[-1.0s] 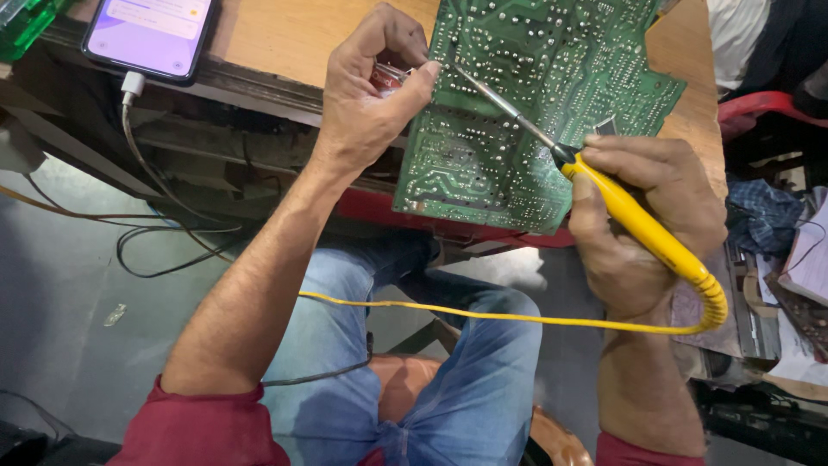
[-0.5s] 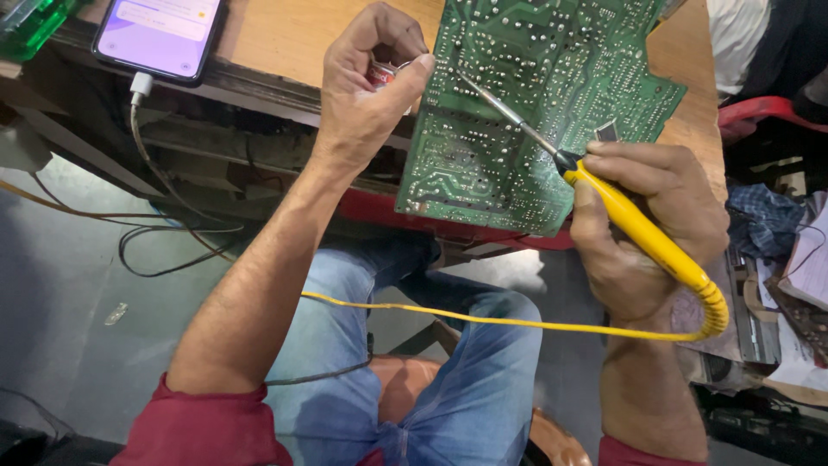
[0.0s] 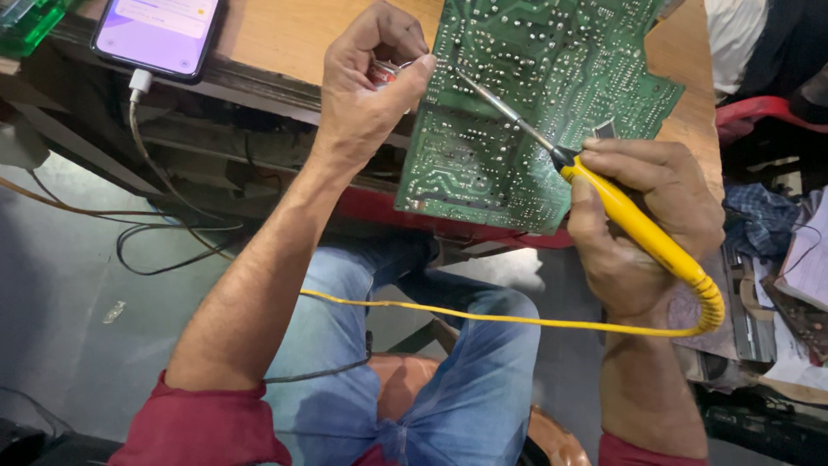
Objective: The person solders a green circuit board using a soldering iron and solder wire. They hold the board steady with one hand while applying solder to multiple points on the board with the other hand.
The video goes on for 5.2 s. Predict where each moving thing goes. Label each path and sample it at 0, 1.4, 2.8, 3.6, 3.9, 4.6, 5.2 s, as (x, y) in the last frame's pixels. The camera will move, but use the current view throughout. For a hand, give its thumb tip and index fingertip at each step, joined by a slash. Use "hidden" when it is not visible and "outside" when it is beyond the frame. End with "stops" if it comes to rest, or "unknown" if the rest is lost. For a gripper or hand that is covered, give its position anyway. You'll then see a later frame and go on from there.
yellow soldering iron: (613, 201) (624, 205) (624, 201) (632, 198) (625, 194) (627, 198) (606, 216)
red and white solder wire pack: (386, 74) (401, 85) (403, 84) (380, 73) (377, 73) stops
left hand: (434, 62)/(416, 63) (445, 74)/(430, 74) (449, 74)/(433, 75) (404, 28)/(400, 33) (397, 36)/(395, 43) (404, 35)/(396, 43) (409, 46)/(399, 53)
right hand: (580, 175)/(594, 161) (592, 177)/(606, 168) (586, 166)/(603, 160) (594, 164)/(609, 161) (590, 165)/(604, 158) (592, 168)/(607, 161) (588, 192)/(597, 178)

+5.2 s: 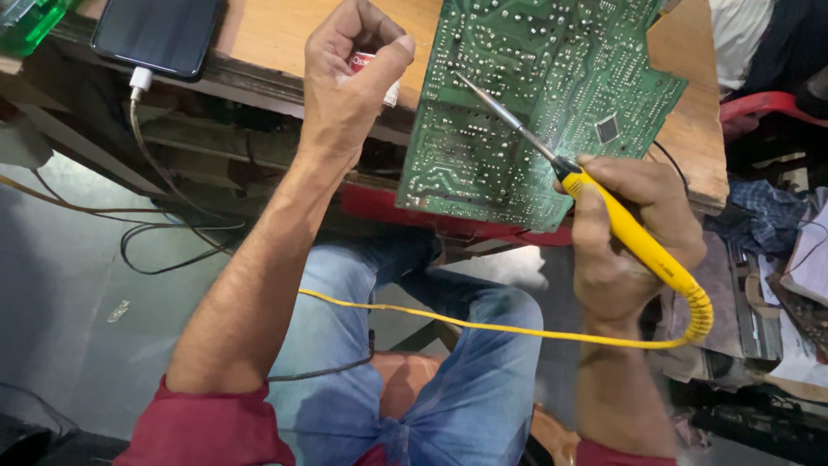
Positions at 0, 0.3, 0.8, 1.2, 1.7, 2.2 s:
yellow soldering iron: (608, 211) (601, 254) (598, 269) (570, 264) (558, 261) (545, 260)
red and white solder wire pack: (373, 73) (369, 73) (367, 83) (370, 87) (368, 89) (373, 94)
left hand: (408, 41)/(398, 48) (403, 43)/(395, 47) (401, 61)/(397, 63) (413, 85)/(403, 87) (412, 89)/(401, 96) (418, 96)/(409, 94)
right hand: (590, 187)/(599, 172) (598, 237)/(596, 221) (603, 269)/(603, 245) (568, 266)/(579, 243) (557, 262)/(568, 239) (537, 259)/(550, 243)

